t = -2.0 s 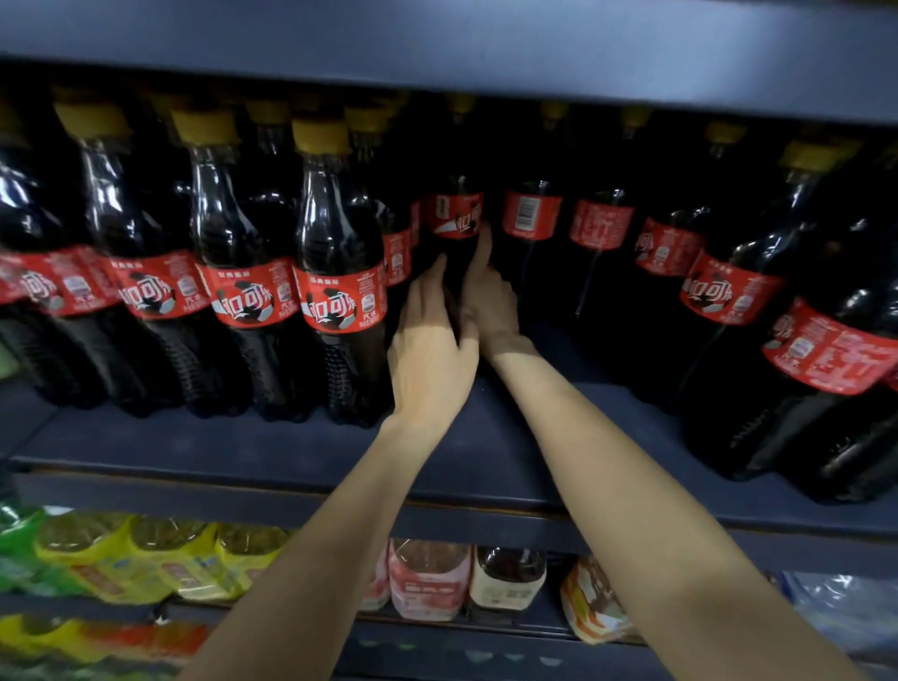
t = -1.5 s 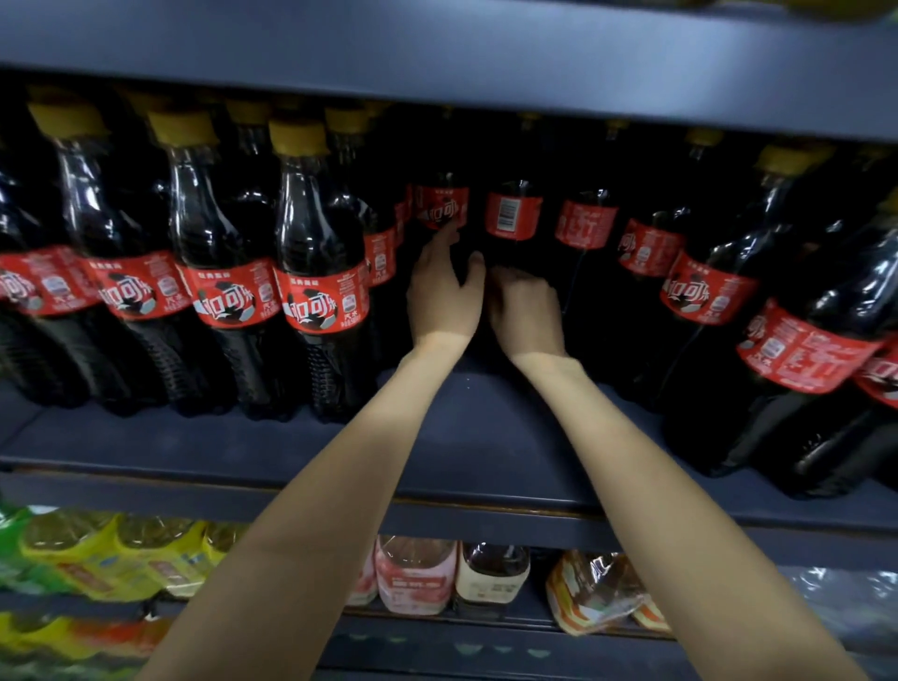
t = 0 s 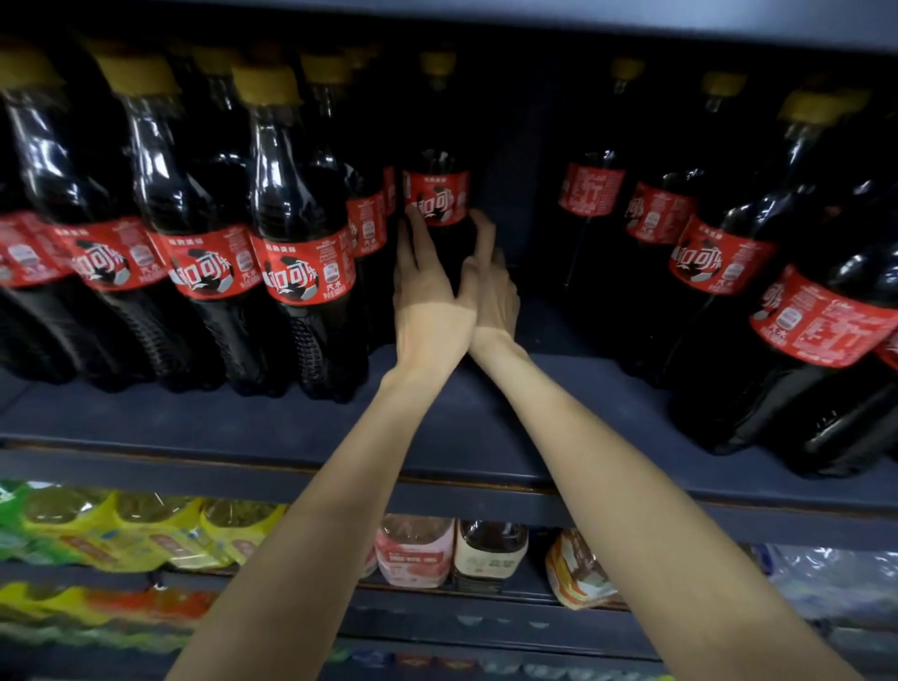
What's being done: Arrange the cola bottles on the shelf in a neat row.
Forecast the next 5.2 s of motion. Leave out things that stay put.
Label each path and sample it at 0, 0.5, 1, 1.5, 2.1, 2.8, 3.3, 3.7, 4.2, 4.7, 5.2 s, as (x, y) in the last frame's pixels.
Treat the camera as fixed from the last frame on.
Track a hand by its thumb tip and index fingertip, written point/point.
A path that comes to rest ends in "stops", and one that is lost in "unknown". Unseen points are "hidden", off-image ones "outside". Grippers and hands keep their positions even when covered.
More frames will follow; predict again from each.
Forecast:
cola bottle with red label and yellow cap: (591, 190) (591, 190) (588, 190) (540, 208) (508, 182) (501, 171) (501, 171) (501, 171) (501, 171) (501, 171) hidden
cola bottle with red label and yellow cap: (720, 258) (720, 258) (720, 258) (720, 258) (720, 258) (720, 258) (713, 262) (540, 290) (433, 234) (430, 231) (426, 232)
cola bottle with red label and yellow cap: (821, 323) (821, 323) (821, 323) (821, 323) (821, 323) (821, 323) (819, 325) (768, 318) (579, 239) (542, 231) (498, 202)
left hand: (469, 255)/(410, 202) (511, 287)/(488, 220) (598, 248)/(551, 177) (530, 264)/(501, 188) (491, 249)/(474, 192) (530, 287)/(539, 252) (708, 332)/(662, 256) (570, 347)/(490, 288) (467, 290)/(412, 213) (456, 344)/(426, 241) (452, 341)/(419, 242)
right hand: (466, 257)/(477, 205) (500, 289)/(502, 253) (585, 314)/(609, 248) (517, 272)/(551, 226) (481, 246)/(532, 200) (558, 294)/(572, 250) (704, 355)/(881, 337) (668, 373)/(819, 320) (530, 317)/(610, 232) (494, 305)/(563, 235) (469, 271)/(530, 208)

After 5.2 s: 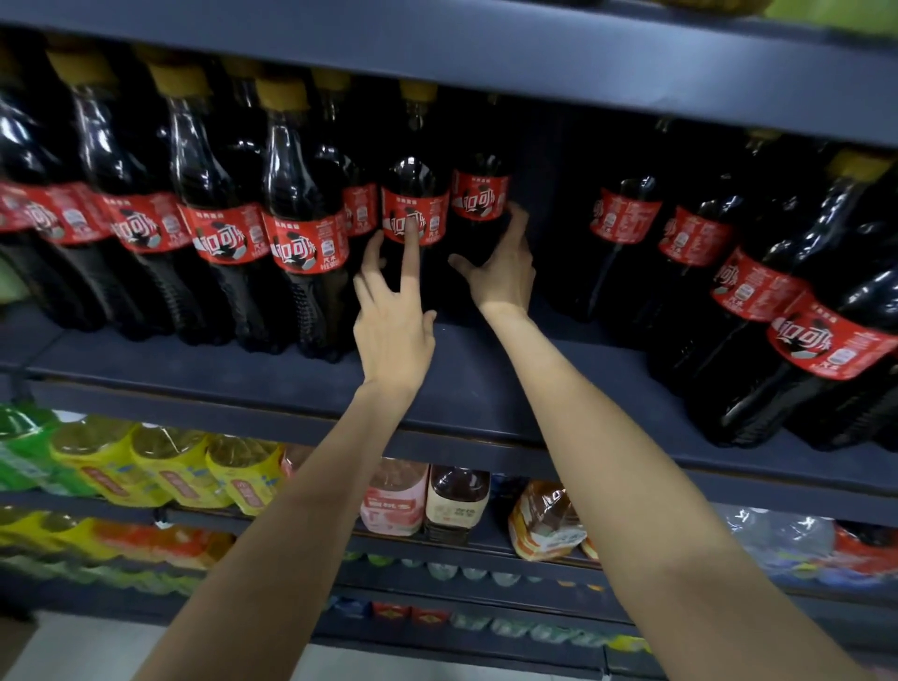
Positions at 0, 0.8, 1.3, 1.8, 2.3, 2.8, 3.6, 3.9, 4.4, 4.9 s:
cola bottle with red label and yellow cap: (623, 218) (619, 215) (458, 259) (388, 253) stops
cola bottle with red label and yellow cap: (755, 286) (755, 286) (755, 286) (755, 286) (755, 286) (755, 286) (514, 253) (486, 226) (464, 212) hidden
cola bottle with red label and yellow cap: (828, 337) (828, 337) (828, 337) (828, 337) (828, 337) (828, 337) (645, 299) (579, 270) (495, 272) (464, 263)
left hand: (433, 316)/(407, 226) (520, 285)/(517, 248) (458, 309)/(418, 243) (386, 297)/(363, 240) (450, 320)/(457, 291) (709, 350)/(695, 282) (525, 293)/(473, 230) (504, 270)/(446, 221) (446, 326)/(431, 249) (410, 302)/(354, 207)
right hand: (452, 255)/(509, 202) (567, 266)/(648, 236) (434, 346)/(471, 266) (370, 314)/(428, 253) (452, 341)/(469, 318) (741, 366)/(893, 362) (589, 337)/(689, 290) (534, 313)/(620, 256) (465, 319)/(516, 263) (438, 312)/(494, 253)

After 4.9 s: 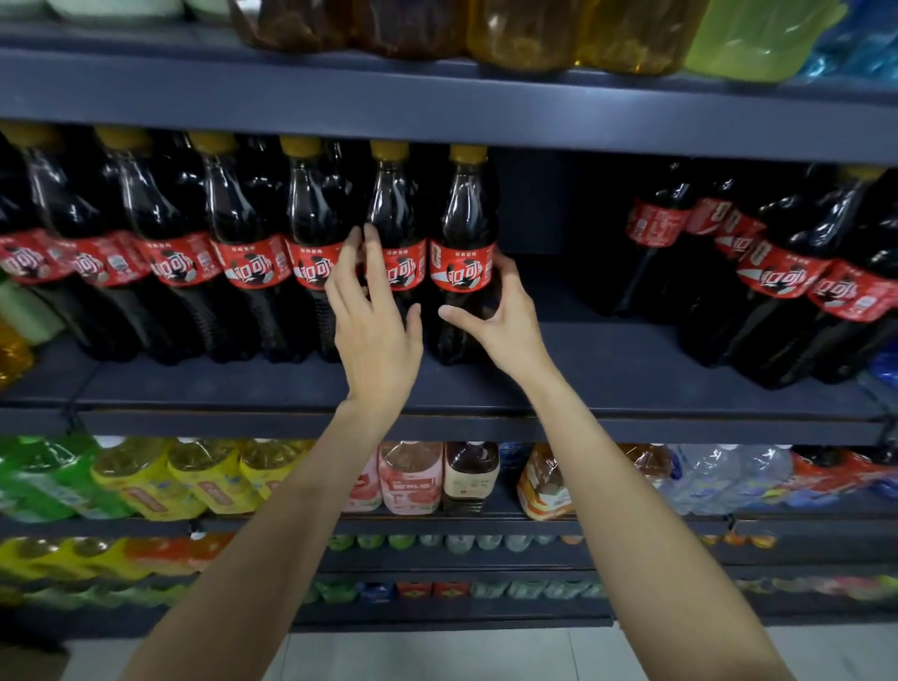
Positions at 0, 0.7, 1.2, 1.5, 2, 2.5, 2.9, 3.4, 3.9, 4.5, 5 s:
cola bottle with red label and yellow cap: (657, 223) (657, 223) (657, 223) (657, 223) (649, 248) (618, 251) (533, 207) (520, 182) (509, 180) hidden hidden
cola bottle with red label and yellow cap: (780, 270) (780, 270) (780, 270) (780, 270) (767, 274) (738, 275) (633, 234) (604, 214) (601, 214) (516, 203) (527, 205)
left hand: (417, 304)/(365, 229) (428, 321)/(378, 253) (552, 329)/(555, 281) (647, 277)/(601, 220) (655, 287)/(616, 240) (636, 285)/(578, 253) (555, 234)/(501, 210) (525, 251)/(517, 188) (518, 266)/(505, 197) (511, 296)/(481, 248) (611, 306)/(616, 262)
right hand: (442, 310)/(483, 254) (442, 308)/(484, 252) (571, 309)/(589, 269) (724, 302)/(740, 274) (710, 321)/(790, 312) (698, 308)/(764, 300) (599, 279)/(647, 257) (578, 258)/(618, 231) (570, 259)/(610, 231) (492, 252)/(526, 227) (647, 283)/(640, 263)

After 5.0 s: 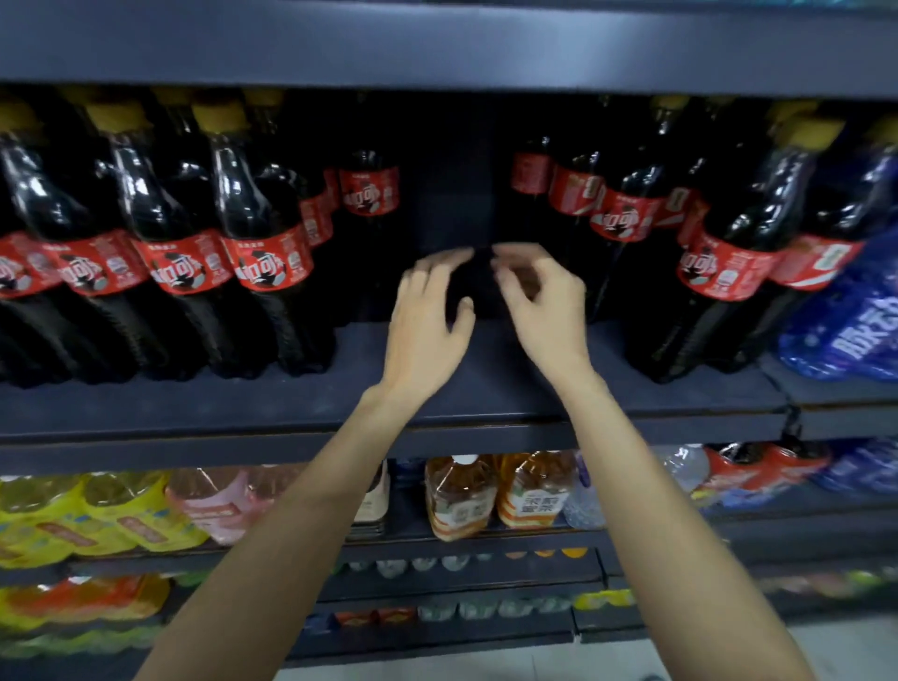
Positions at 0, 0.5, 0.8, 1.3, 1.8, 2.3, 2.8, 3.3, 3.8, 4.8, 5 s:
cola bottle with red label and yellow cap: (624, 215) (624, 215) (595, 229) (395, 230) (370, 222) (366, 220) hidden hidden hidden hidden hidden
cola bottle with red label and yellow cap: (725, 267) (723, 268) (701, 269) (540, 237) (486, 242) (460, 250) (350, 258) (354, 259) (345, 259) stops
cola bottle with red label and yellow cap: (530, 173) (530, 173) (530, 173) (530, 173) (530, 173) (530, 173) (530, 173) (530, 173) (530, 173) (510, 198) (506, 201)
left hand: (465, 299)/(466, 249) (636, 271)/(572, 210) (610, 281)/(553, 220) (422, 268)/(348, 228) (406, 295)/(332, 240) (396, 289)/(343, 237) (306, 306)/(219, 250) (333, 309)/(289, 257) (504, 244)/(475, 201) (529, 262)/(478, 189) (532, 254)/(473, 189)
right hand: (503, 270)/(495, 249) (648, 303)/(767, 263) (638, 301)/(735, 251) (502, 292)/(556, 229) (461, 294)/(508, 229) (434, 304)/(481, 233) (321, 310)/(383, 237) (337, 315)/(397, 228) (562, 253)/(596, 213) (534, 238)/(595, 207) (535, 244)/(582, 204)

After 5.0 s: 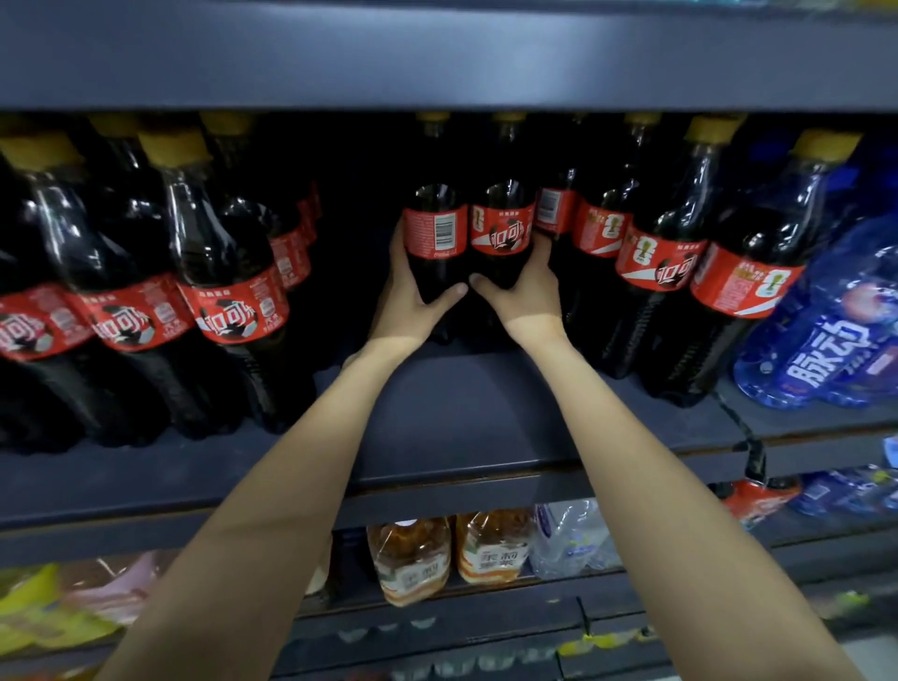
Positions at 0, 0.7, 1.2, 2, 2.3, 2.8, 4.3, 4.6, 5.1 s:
cola bottle with red label and yellow cap: (435, 232) (365, 252) (360, 250) (406, 241) (397, 231) (345, 224) (347, 223) (347, 223) hidden
cola bottle with red label and yellow cap: (501, 229) (408, 202) (385, 201) (343, 199) (343, 199) hidden hidden hidden hidden
cola bottle with red label and yellow cap: (658, 260) (658, 260) (658, 260) (658, 260) (658, 260) (658, 260) (608, 289) (429, 275) (359, 256)
cola bottle with red label and yellow cap: (742, 282) (742, 282) (742, 282) (742, 282) (742, 282) (742, 282) (728, 311) (593, 302) (453, 276)
left hand: (469, 287)/(403, 219) (402, 296)/(314, 256) (399, 302)/(317, 248) (421, 313)/(363, 244) (404, 305)/(356, 248) (397, 330)/(334, 282) (625, 352)/(556, 269) (459, 330)/(379, 263) (393, 317)/(322, 260)
right hand: (474, 275)/(522, 231) (392, 256)/(425, 209) (365, 246)/(387, 191) (381, 286)/(420, 235) (389, 284)/(417, 235) (331, 273)/(375, 223) (681, 359)/(739, 300) (555, 364)/(606, 293) (416, 325)/(479, 267)

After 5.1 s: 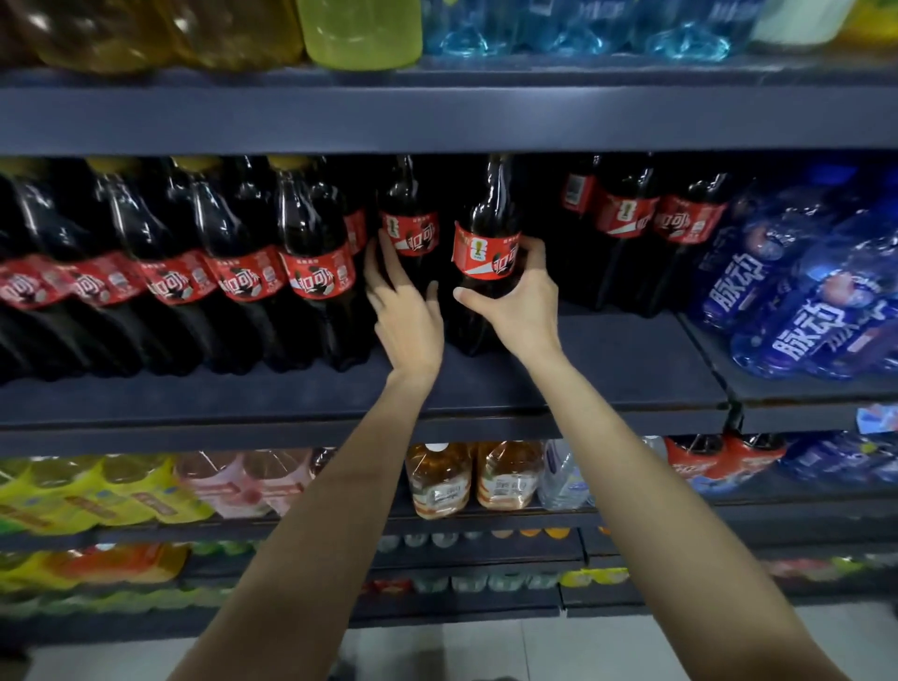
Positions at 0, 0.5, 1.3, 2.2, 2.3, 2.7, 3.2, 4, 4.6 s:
cola bottle with red label and yellow cap: (485, 251) (405, 267) (392, 271) stops
cola bottle with red label and yellow cap: (626, 213) (626, 213) (626, 213) (626, 213) (626, 213) (622, 215) (532, 256) (469, 187) (456, 178)
cola bottle with red label and yellow cap: (688, 219) (688, 219) (688, 219) (688, 219) (688, 219) (689, 219) (638, 250) (542, 207) (542, 212)
left hand: (434, 283)/(379, 234) (371, 334)/(331, 280) (361, 339)/(300, 278) (505, 310)/(505, 274) (551, 287)/(540, 247) (641, 268)/(583, 221) (546, 304)/(492, 256) (479, 231)/(437, 199) (460, 232)/(425, 193)
right hand: (454, 291)/(508, 244) (374, 308)/(428, 251) (372, 313)/(422, 264) (547, 306)/(557, 280) (628, 300)/(642, 273) (660, 257)/(748, 193) (598, 286)/(690, 221) (516, 245)/(559, 199) (518, 264)/(566, 198)

